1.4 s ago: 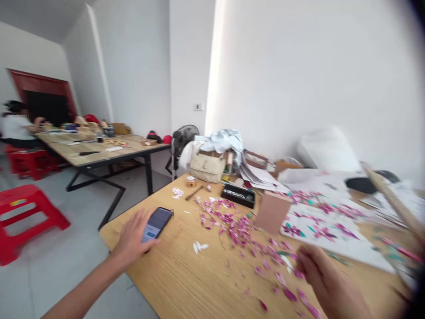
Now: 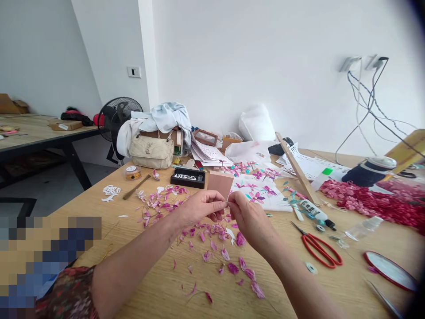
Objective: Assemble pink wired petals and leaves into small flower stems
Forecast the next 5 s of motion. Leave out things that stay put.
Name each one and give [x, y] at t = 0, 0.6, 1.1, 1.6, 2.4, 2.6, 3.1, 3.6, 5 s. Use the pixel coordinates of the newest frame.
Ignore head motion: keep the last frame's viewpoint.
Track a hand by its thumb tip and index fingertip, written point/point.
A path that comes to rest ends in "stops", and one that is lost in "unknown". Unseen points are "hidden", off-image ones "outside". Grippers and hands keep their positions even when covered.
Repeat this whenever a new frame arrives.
thin pale wire stem: [227, 204] [225, 207] [227, 204] [224, 201] [215, 200] [216, 203] [227, 198] [230, 208] [233, 207]
left hand: [229, 204]/[228, 209] [225, 208]/[224, 214] [226, 207]/[229, 208] [223, 204]/[223, 206] [217, 189]/[214, 192] [218, 189]/[216, 192] [227, 197]/[223, 198] [234, 205]/[229, 208] [233, 210]/[233, 218]
right hand: [230, 202]/[230, 208] [233, 207]/[228, 213] [237, 209]/[230, 212] [240, 209]/[233, 208] [220, 211]/[217, 220] [229, 221]/[227, 232] [243, 205]/[228, 198] [249, 213]/[232, 214] [238, 205]/[239, 215]

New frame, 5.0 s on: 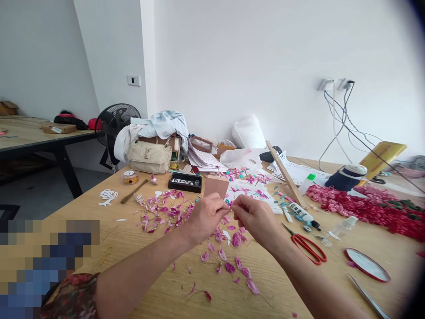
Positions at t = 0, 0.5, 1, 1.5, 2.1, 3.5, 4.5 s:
right hand: [234, 206]/[236, 214] [246, 216]/[228, 205] [236, 208]/[235, 216] [243, 216]/[226, 206] [243, 203]/[243, 211] [243, 214]/[230, 216] [239, 213]/[237, 221]

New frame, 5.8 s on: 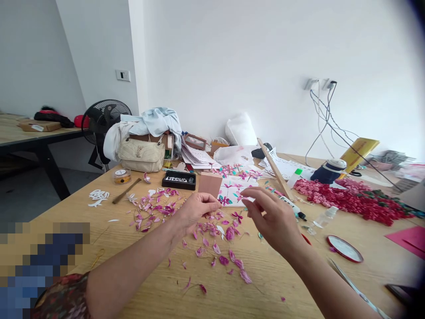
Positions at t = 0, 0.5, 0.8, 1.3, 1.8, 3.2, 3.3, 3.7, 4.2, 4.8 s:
left hand: [224, 207]/[220, 211] [225, 211]/[222, 216] [220, 206]/[220, 213] [227, 210]/[221, 214] [220, 205]/[220, 211] [225, 209]/[220, 212] [226, 211]/[220, 214] [227, 214]/[221, 217] [222, 204]/[224, 208] [228, 202]/[226, 204]
right hand: [245, 200]/[238, 198] [234, 207]/[230, 213] [243, 200]/[239, 206] [238, 209]/[226, 214] [244, 197]/[242, 204] [244, 210]/[234, 206] [244, 211]/[232, 210] [238, 212]/[230, 217] [229, 201]/[231, 206] [229, 198]/[230, 204]

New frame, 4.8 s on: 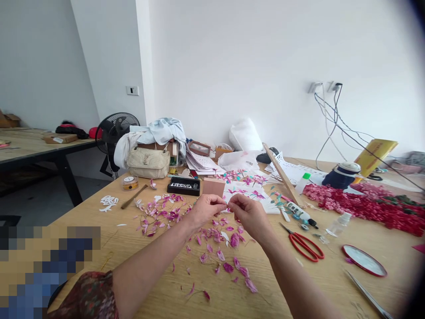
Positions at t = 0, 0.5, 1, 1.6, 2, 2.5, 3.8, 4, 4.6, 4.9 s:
thin pale wire stem: [228, 206] [224, 204] [230, 206] [226, 207] [231, 207] [227, 206] [233, 211] [235, 210] [234, 214] [237, 212]
left hand: [230, 207]/[228, 209] [227, 207]/[225, 207] [228, 208]/[231, 213] [226, 210]/[224, 209] [226, 209]/[229, 215] [227, 210]/[224, 209] [229, 214]/[232, 221] [231, 213]/[228, 215] [231, 216]/[232, 222] [230, 215]/[228, 218]
right hand: [231, 203]/[233, 209] [239, 208]/[222, 206] [233, 207]/[233, 212] [237, 206]/[227, 211] [232, 204]/[234, 212] [233, 204]/[225, 203] [236, 213]/[240, 222] [246, 209]/[244, 211] [238, 214]/[242, 222] [249, 207]/[249, 208]

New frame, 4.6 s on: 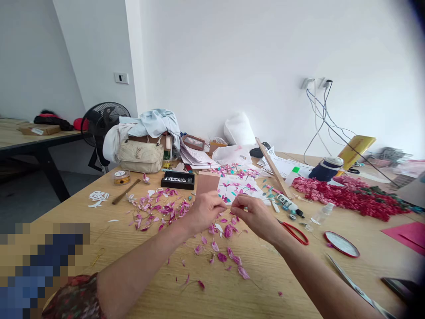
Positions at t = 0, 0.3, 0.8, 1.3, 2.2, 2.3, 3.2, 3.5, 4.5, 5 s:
left hand: [225, 209]/[226, 215] [225, 208]/[222, 211] [230, 215]/[227, 217] [229, 210]/[224, 212] [222, 208]/[225, 215] [223, 210]/[223, 213] [223, 208]/[223, 212] [230, 215]/[224, 216] [231, 217]/[227, 219] [224, 210]/[225, 215]
right hand: [232, 207]/[236, 215] [243, 200]/[243, 201] [236, 208]/[235, 218] [245, 207]/[243, 205] [235, 209]/[238, 214] [241, 206]/[242, 206] [238, 204]/[239, 208] [235, 212]/[231, 212] [235, 213]/[234, 219] [244, 205]/[244, 210]

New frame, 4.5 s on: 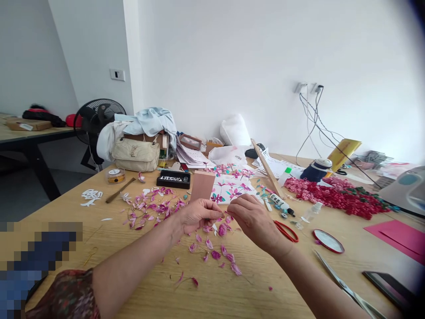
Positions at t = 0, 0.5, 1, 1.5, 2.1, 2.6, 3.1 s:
left hand: [225, 215]/[221, 217] [219, 208]/[219, 213] [222, 216]/[222, 219] [223, 214]/[221, 217] [218, 202]/[216, 205] [220, 203]/[219, 205] [222, 211]/[220, 212]
right hand: [228, 211]/[228, 217] [238, 203]/[238, 208] [230, 211]/[232, 219] [228, 212]/[225, 214] [229, 209]/[229, 205] [220, 209]/[218, 213] [222, 209]/[223, 214]

